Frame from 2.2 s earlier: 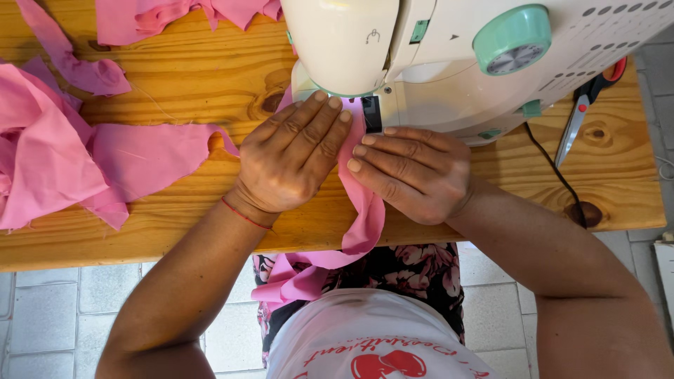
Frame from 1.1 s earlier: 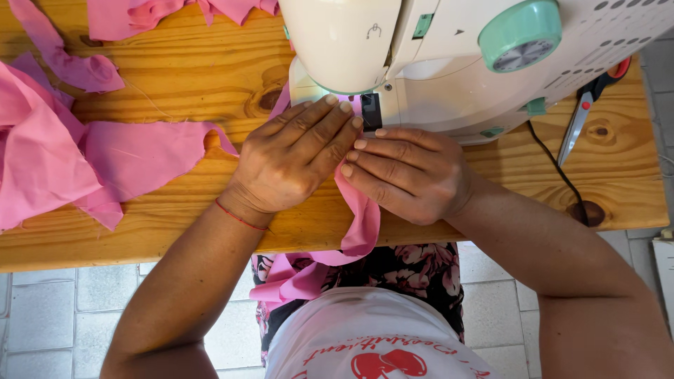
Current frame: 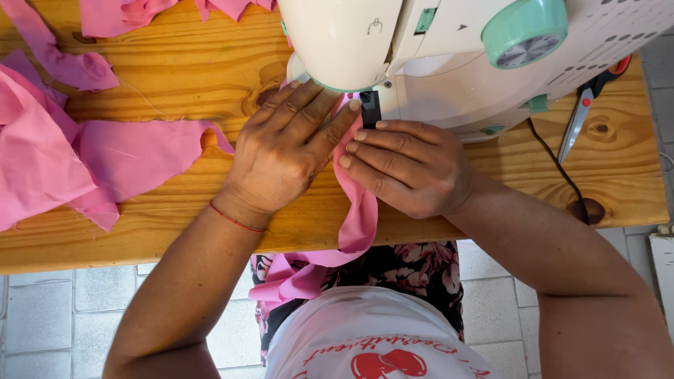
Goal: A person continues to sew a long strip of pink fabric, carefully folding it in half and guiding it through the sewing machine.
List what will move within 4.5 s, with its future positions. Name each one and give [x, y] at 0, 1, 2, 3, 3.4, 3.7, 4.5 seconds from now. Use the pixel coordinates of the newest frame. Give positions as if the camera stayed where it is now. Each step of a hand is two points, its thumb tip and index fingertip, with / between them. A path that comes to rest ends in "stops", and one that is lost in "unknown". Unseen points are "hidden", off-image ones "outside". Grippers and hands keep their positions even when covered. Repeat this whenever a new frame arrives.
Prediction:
left hand: [334, 125]/[356, 106] [335, 143]/[356, 119] [339, 151]/[358, 127] [340, 131]/[359, 112] [338, 128]/[358, 109] [346, 143]/[357, 129] [339, 150]/[357, 135]
right hand: [350, 163]/[346, 161] [354, 164]/[346, 167] [345, 176]/[347, 178] [349, 168]/[350, 171] [349, 167]/[350, 170] [349, 169]/[350, 172] [372, 172]/[365, 183]

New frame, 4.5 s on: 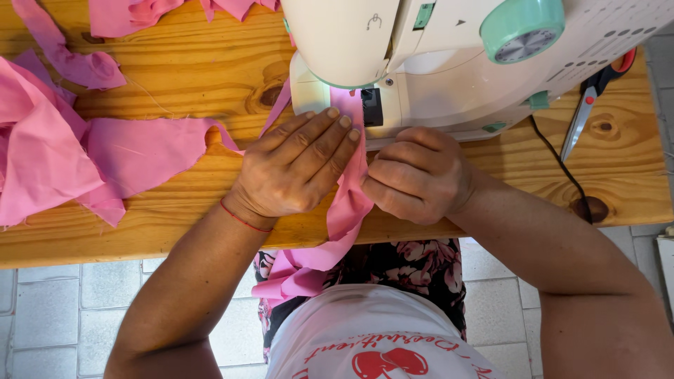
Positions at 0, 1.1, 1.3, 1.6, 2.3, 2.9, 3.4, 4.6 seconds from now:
long pink fabric strip: [350, 192] [346, 191] [345, 192] [344, 192] [344, 192] [352, 195] [335, 193] [340, 202]
left hand: [340, 146]/[359, 132] [340, 141]/[356, 128] [340, 138]/[358, 124] [341, 132]/[357, 116] [331, 148]/[345, 134] [362, 221]/[344, 197] [329, 258]/[326, 252] [351, 290]/[356, 274]
right hand: [372, 169]/[365, 179] [362, 166]/[357, 172] [360, 164]/[357, 171] [360, 161]/[356, 168] [365, 156]/[370, 157] [356, 176]/[351, 164] [352, 156]/[356, 168] [356, 155]/[350, 166]

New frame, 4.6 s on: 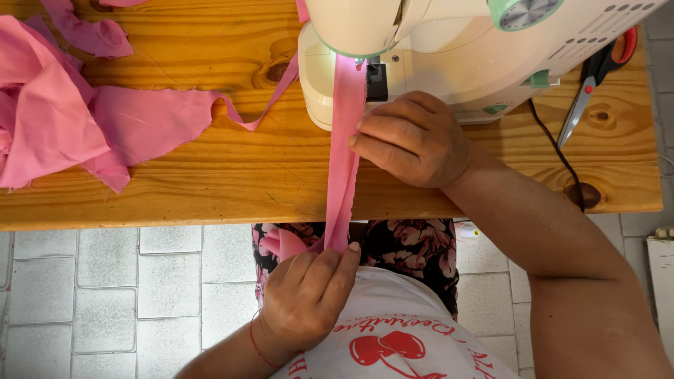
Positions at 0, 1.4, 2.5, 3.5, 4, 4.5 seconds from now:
long pink fabric strip: [341, 174] [349, 164] [348, 162] [348, 159] [348, 163] [349, 165]
left hand: [349, 259]/[354, 244] [340, 171]/[340, 161] [352, 175]/[337, 185] [356, 175]/[344, 183] [349, 188]/[351, 191] [352, 196]/[348, 204]
right hand: [359, 128]/[353, 138] [338, 169]/[344, 167] [336, 200]/[346, 183] [337, 201]/[342, 162] [366, 111]/[364, 92] [352, 96]/[323, 79]

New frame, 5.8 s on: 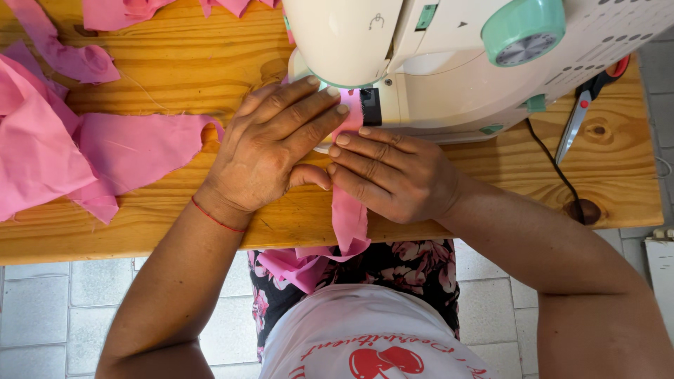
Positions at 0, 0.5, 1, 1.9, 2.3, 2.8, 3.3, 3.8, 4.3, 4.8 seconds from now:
long pink fabric strip: [348, 202] [347, 202] [347, 202] [348, 202] [350, 204] [349, 182] [351, 182] [348, 183] [350, 180] [350, 166]
left hand: [330, 187]/[345, 107] [333, 199]/[343, 106] [334, 194]/[346, 107] [341, 179]/[347, 99] [336, 179]/[348, 104] [334, 149]/[356, 124] [352, 136]/[363, 118] [352, 137]/[361, 121] [350, 139]/[360, 122] [347, 134]/[358, 118]
right hand: [335, 180]/[334, 173] [339, 182]/[330, 169] [338, 180]/[330, 169] [337, 178]/[332, 175] [336, 179]/[329, 175] [341, 202]/[335, 203] [338, 205]/[338, 205] [336, 207]/[335, 212] [338, 216]/[334, 216] [346, 220]/[329, 210]

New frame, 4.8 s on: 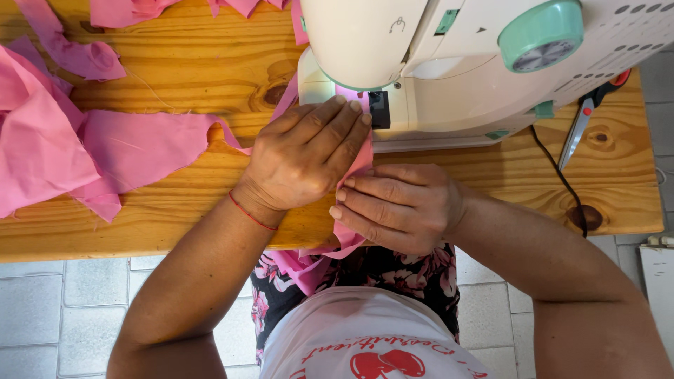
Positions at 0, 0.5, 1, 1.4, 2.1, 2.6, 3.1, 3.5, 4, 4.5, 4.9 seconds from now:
long pink fabric strip: [357, 168] [357, 164] [360, 183] [360, 183] [357, 181] [357, 178] [355, 178] [354, 188] [365, 212] [367, 213] [361, 216]
left hand: [355, 136]/[365, 121] [357, 128]/[367, 113] [344, 158]/[365, 128] [347, 159]/[367, 131] [351, 149]/[365, 126] [349, 143]/[365, 120] [350, 137]/[365, 116] [354, 155]/[365, 134] [361, 227]/[368, 204] [365, 314]/[352, 316] [323, 238]/[320, 215]
right hand: [353, 223]/[334, 213] [356, 222]/[337, 208] [356, 219]/[355, 214] [351, 215]/[351, 216] [349, 213]/[349, 214] [350, 207]/[346, 210] [349, 205]/[344, 206] [350, 223]/[343, 215] [374, 181]/[363, 157] [356, 188]/[345, 180] [358, 213]/[340, 194]

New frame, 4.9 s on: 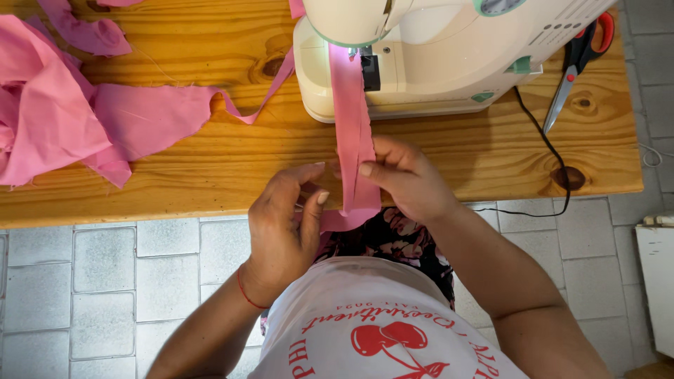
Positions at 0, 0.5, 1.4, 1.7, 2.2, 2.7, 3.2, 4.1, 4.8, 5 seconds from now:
long pink fabric strip: [357, 174] [355, 175] [355, 171] [356, 170] [356, 169] [356, 167] [353, 163] [351, 159] [349, 140] [349, 126]
left hand: [321, 190]/[318, 170] [333, 162]/[351, 179] [348, 164]/[358, 164] [351, 165]/[357, 163] [350, 164]/[358, 169] [352, 167]/[357, 170] [361, 175]/[358, 176] [356, 181]/[351, 184] [328, 138]/[336, 83] [340, 135]/[353, 62]
right hand: [354, 172]/[337, 154] [343, 196]/[334, 190] [370, 176]/[388, 166] [359, 185]/[362, 198] [353, 187]/[363, 197] [356, 188]/[366, 197] [355, 188]/[368, 197] [344, 84]/[322, 76] [338, 148]/[331, 143] [336, 142]/[333, 144]

